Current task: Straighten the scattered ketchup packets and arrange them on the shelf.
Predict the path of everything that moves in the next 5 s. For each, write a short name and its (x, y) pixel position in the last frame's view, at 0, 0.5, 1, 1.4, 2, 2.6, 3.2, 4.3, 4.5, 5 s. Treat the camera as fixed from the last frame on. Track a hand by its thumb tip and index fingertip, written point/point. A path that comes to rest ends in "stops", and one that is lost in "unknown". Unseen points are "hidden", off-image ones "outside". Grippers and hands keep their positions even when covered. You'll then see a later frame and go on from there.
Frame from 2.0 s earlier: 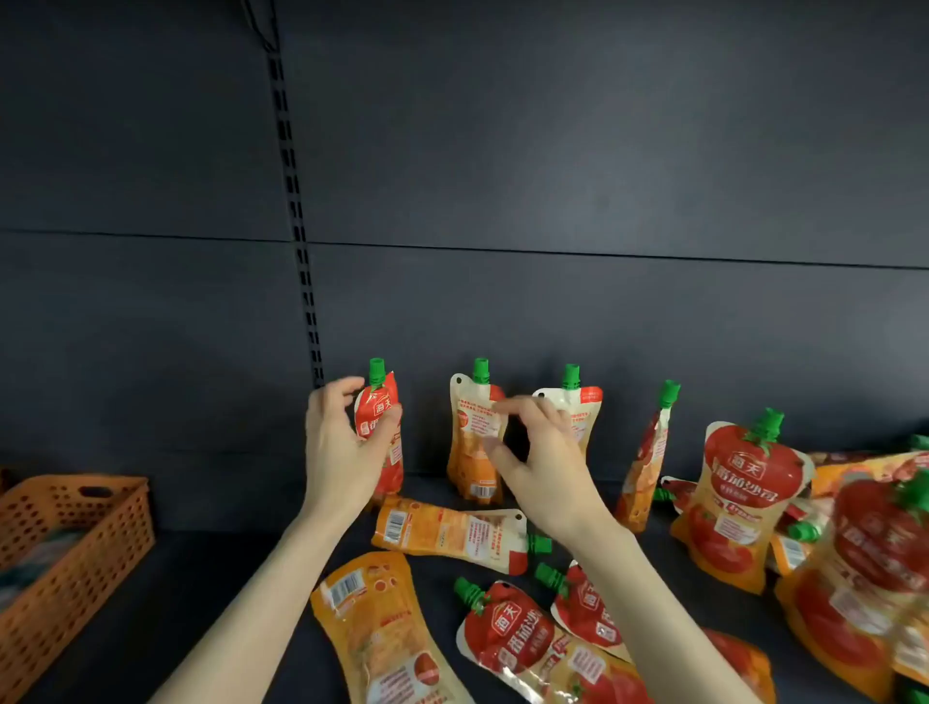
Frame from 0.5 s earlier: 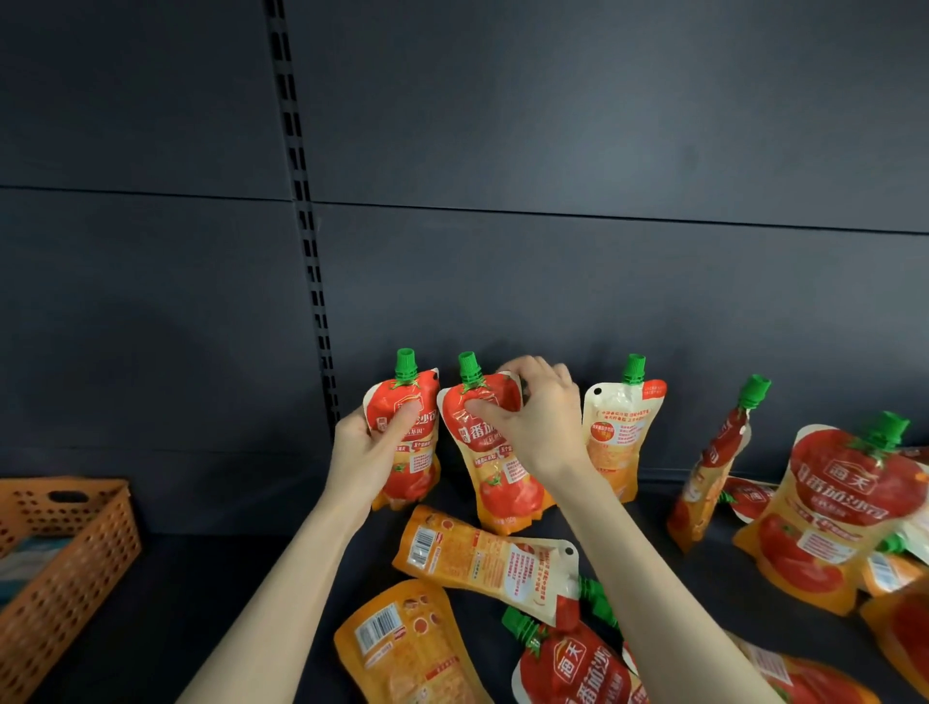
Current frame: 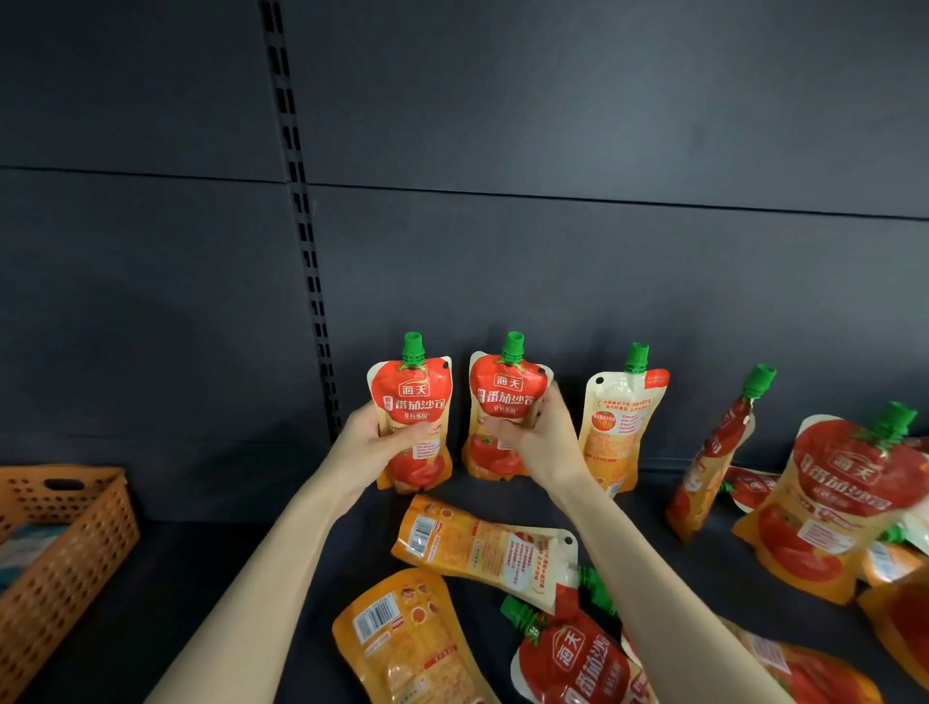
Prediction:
ketchup pouch with green cap: (617, 427) (617, 427) (617, 427) (617, 427) (617, 427) (617, 427) (592, 457) (615, 476) (610, 473) (593, 463)
ketchup pouch with green cap: (714, 460) (714, 460) (714, 460) (714, 460) (714, 460) (714, 460) (696, 475) (669, 480) (674, 481) (684, 480)
left hand: (432, 423)/(426, 397) (435, 442)/(422, 403) (431, 448)/(422, 405) (431, 449)/(420, 405) (430, 454)/(421, 428) (651, 369)/(623, 321) (636, 374)/(608, 376) (662, 394)/(635, 395) (641, 413)/(624, 393) (614, 447)/(589, 412)
right hand: (481, 417)/(512, 377) (486, 435)/(512, 395) (489, 448)/(510, 407) (490, 450)/(515, 409) (531, 457)/(540, 424) (777, 396)/(762, 368) (680, 378)/(688, 359) (670, 387)/(652, 359) (674, 387)/(655, 378) (673, 428)/(694, 392)

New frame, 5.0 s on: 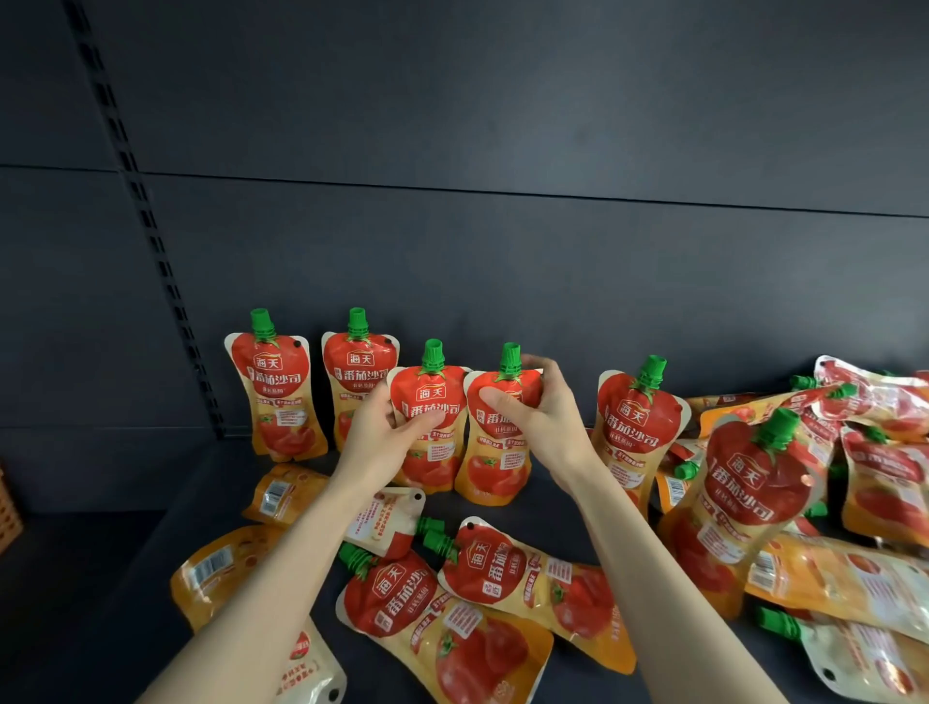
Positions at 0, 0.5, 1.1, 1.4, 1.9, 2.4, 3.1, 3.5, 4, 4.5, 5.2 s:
ketchup pouch with green cap: (430, 424) (425, 417) (431, 410) (432, 410) (428, 400) stops
ketchup pouch with green cap: (499, 433) (505, 404) (507, 400) (508, 400) (513, 367) stops
ketchup pouch with green cap: (633, 434) (633, 434) (633, 434) (633, 434) (633, 434) (633, 434) (575, 443) (480, 439) (482, 444) (487, 443) (489, 437)
ketchup pouch with green cap: (737, 508) (737, 508) (737, 508) (737, 508) (737, 508) (737, 508) (654, 472) (564, 442) (573, 439) (575, 438) (581, 437)
left hand: (441, 407)/(424, 379) (438, 442)/(418, 399) (439, 438)/(417, 401) (440, 438)/(416, 402) (436, 450)/(420, 422) (641, 448)/(587, 403) (594, 441)/(576, 419) (497, 460)/(474, 427) (485, 471)/(471, 437) (492, 471)/(464, 434) (371, 540)/(378, 525)
right hand: (485, 387)/(511, 356) (489, 424)/(510, 392) (499, 421)/(517, 387) (501, 423)/(524, 390) (527, 442)/(535, 415) (789, 526)/(826, 524) (669, 471)/(661, 454) (566, 449)/(578, 428) (569, 459)/(584, 440) (570, 462)/(587, 439) (503, 535)/(495, 522)

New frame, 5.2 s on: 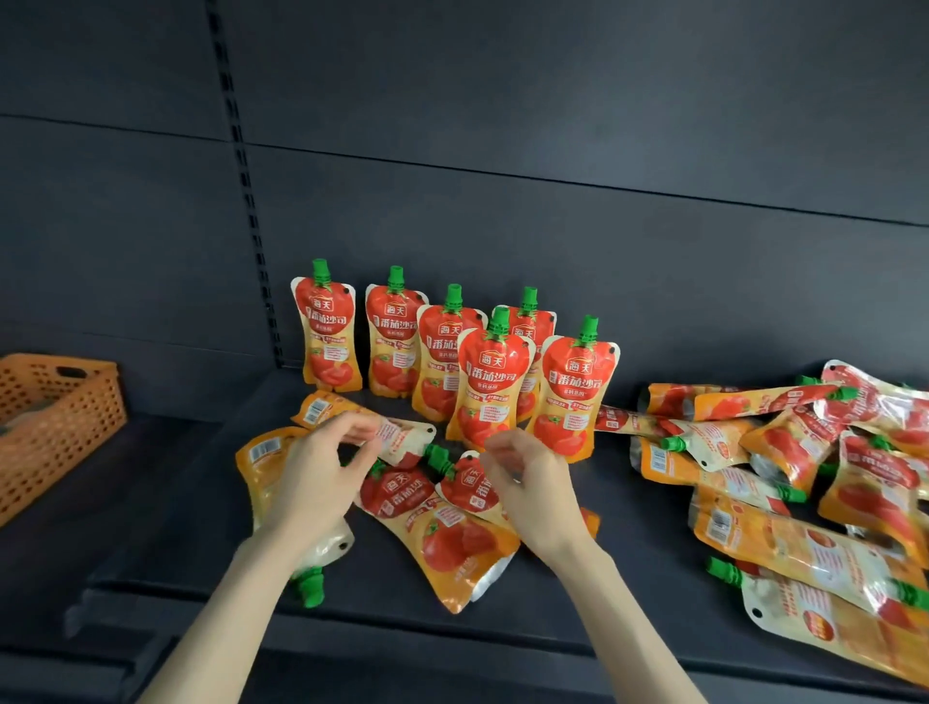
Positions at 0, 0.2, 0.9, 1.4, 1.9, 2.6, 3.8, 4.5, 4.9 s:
ketchup pouch with green cap: (276, 486) (276, 486) (252, 476) (250, 481) (217, 431) (294, 374) (304, 367) stops
ketchup pouch with green cap: (372, 430) (372, 430) (345, 425) (321, 415) (339, 396) (374, 382) (382, 374) (379, 366) (379, 366)
ketchup pouch with green cap: (438, 528) (438, 528) (438, 528) (438, 528) (438, 528) (438, 528) (438, 528) (431, 520) (441, 562)
ketchup pouch with green cap: (482, 491) (482, 491) (482, 491) (482, 491) (482, 491) (482, 491) (482, 491) (507, 505) (518, 542)
left hand: (380, 438)/(387, 427) (328, 439)/(323, 420) (298, 504)/(309, 477) (277, 550)/(322, 492) (249, 446)/(272, 430) (311, 387)/(302, 358) (300, 406)/(276, 372) (472, 521)/(425, 508) (475, 571)/(399, 533)
right hand: (484, 452)/(480, 443) (410, 440)/(409, 427) (346, 460)/(361, 421) (356, 438)/(358, 421) (349, 382)/(365, 364) (358, 385)/(387, 347) (379, 395)/(406, 372) (530, 515)/(527, 506) (531, 557)/(539, 519)

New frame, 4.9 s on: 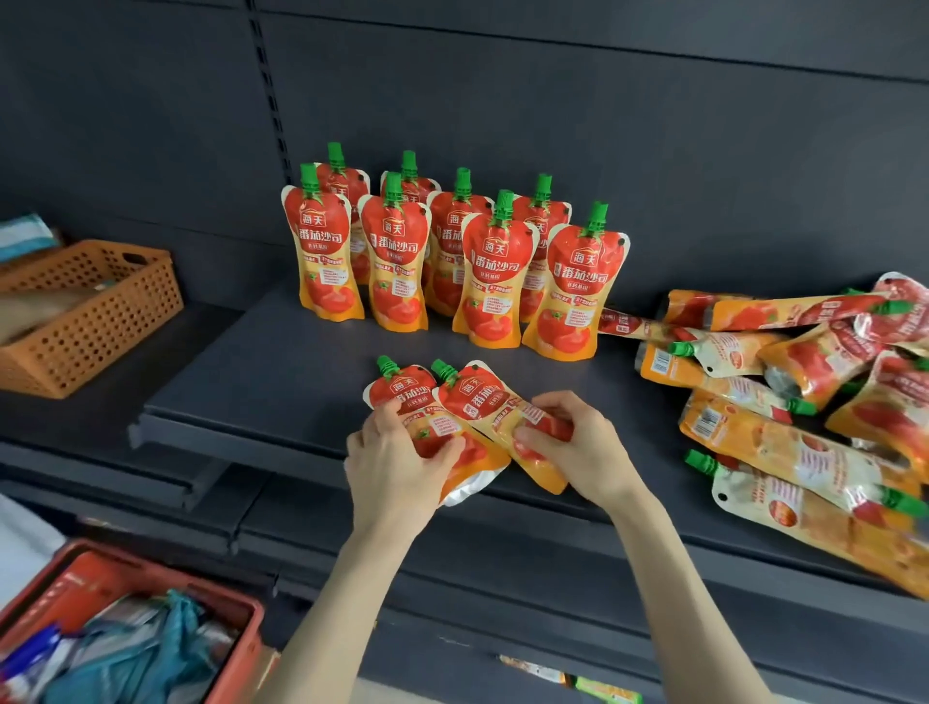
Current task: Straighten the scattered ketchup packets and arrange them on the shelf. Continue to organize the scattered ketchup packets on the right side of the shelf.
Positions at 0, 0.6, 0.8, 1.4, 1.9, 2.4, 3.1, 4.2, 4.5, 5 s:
ketchup pouch with green cap: (434, 428) (439, 470) (427, 372) (425, 309) (423, 307) (421, 305) (407, 294) stops
ketchup pouch with green cap: (505, 418) (488, 412) (503, 365) (504, 328) (502, 322) (500, 321) (500, 304) stops
ketchup pouch with green cap: (795, 311) (795, 311) (795, 311) (795, 311) (795, 311) (795, 311) (795, 311) (795, 311) (805, 302) (893, 316)
ketchup pouch with green cap: (697, 305) (697, 305) (697, 305) (697, 305) (697, 305) (697, 305) (697, 305) (697, 305) (697, 305) (761, 309)
left hand: (459, 434)/(396, 398) (452, 445)/(442, 431) (430, 384)/(412, 365) (419, 347)/(415, 303) (416, 342)/(409, 309) (418, 343)/(409, 303) (496, 383)/(500, 360) (833, 300)/(821, 282) (823, 285)/(815, 284) (768, 291)/(755, 277)
right hand: (514, 431)/(529, 401) (497, 434)/(511, 419) (501, 397)/(523, 372) (480, 359)/(500, 330) (483, 358)/(502, 334) (480, 357)/(503, 333) (621, 396)/(624, 380) (902, 310)/(914, 282) (885, 278)/(898, 274) outside

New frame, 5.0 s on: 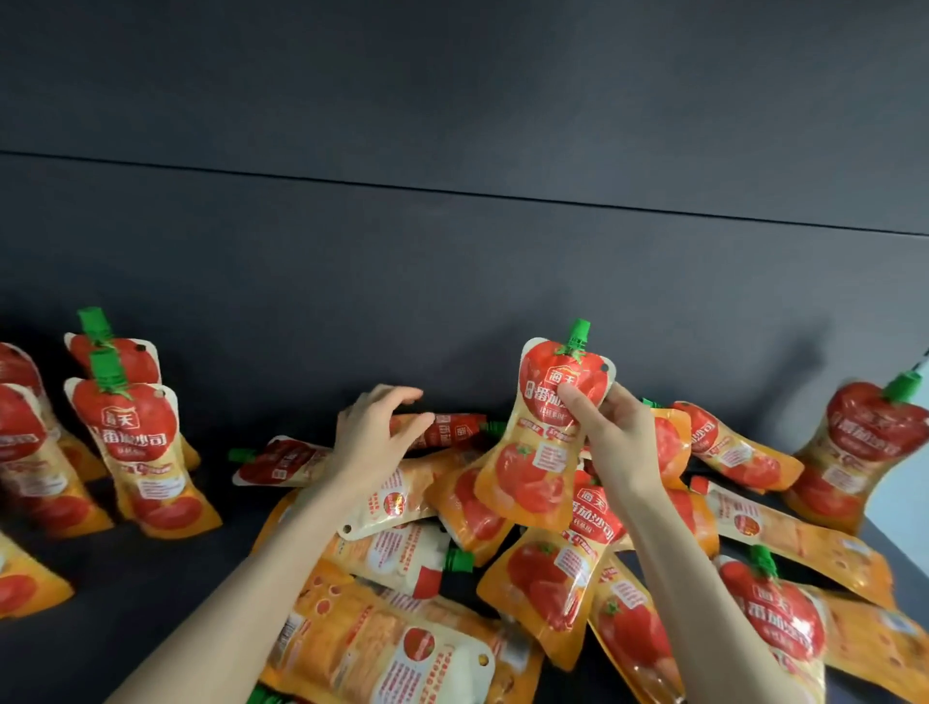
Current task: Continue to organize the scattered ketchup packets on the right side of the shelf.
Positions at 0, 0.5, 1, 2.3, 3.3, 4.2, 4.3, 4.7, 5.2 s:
ketchup pouch with green cap: (544, 431) (532, 424) (397, 495) outside outside stops
ketchup pouch with green cap: (433, 430) (425, 379) (286, 507) outside outside stops
ketchup pouch with green cap: (404, 494) (404, 494) (404, 494) (404, 494) (404, 494) (404, 494) (397, 493) (395, 460) (440, 410)
ketchup pouch with green cap: (295, 464) (295, 464) (295, 464) (295, 464) (295, 464) (295, 464) (295, 464) (295, 464) (333, 472)
left hand: (428, 411)/(424, 393) (412, 363)/(401, 376) (239, 441)/(246, 418) outside outside (352, 540)/(342, 524) (363, 508)/(337, 479) (355, 427)/(345, 430) (353, 452)/(302, 434)
right hand: (563, 380)/(557, 380) (562, 367)/(549, 361) (378, 431)/(393, 416) outside/(27, 610) outside/(65, 622) (454, 568)/(439, 553) (444, 524)/(431, 517) (377, 505)/(390, 439) (438, 409)/(439, 393)

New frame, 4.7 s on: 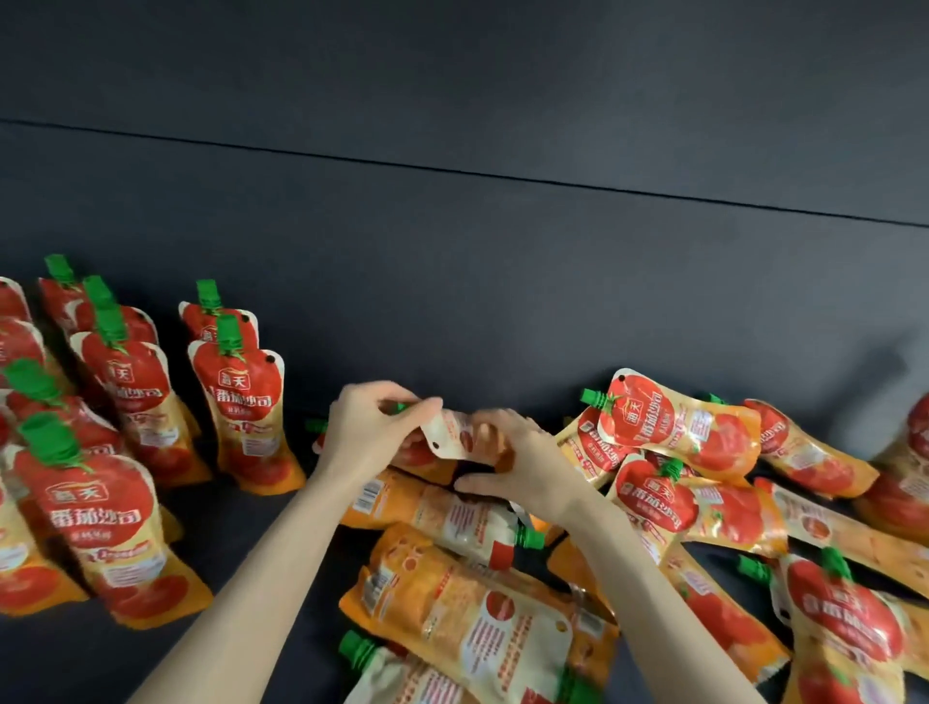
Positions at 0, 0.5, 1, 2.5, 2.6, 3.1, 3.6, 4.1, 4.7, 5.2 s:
ketchup pouch with green cap: (464, 437) (505, 393) (509, 391) (506, 395) (503, 393) stops
ketchup pouch with green cap: (411, 454) (403, 447) (405, 444) (413, 387) (415, 384) (414, 384) stops
left hand: (439, 401)/(427, 403) (424, 427)/(374, 409) (417, 426)/(362, 407) (429, 393)/(408, 355) (430, 391)/(406, 354) (427, 398)/(405, 357) (419, 398)/(395, 359) (414, 430)/(393, 384) outside/(479, 572) (502, 691)/(457, 611)
right hand: (454, 475)/(464, 416) (510, 390)/(510, 375) (517, 392)/(518, 378) (494, 400)/(522, 365) (494, 401)/(521, 370) (494, 405)/(520, 374) (491, 402)/(519, 374) (513, 421)/(532, 392) (529, 697)/(539, 636) (529, 683)/(526, 640)

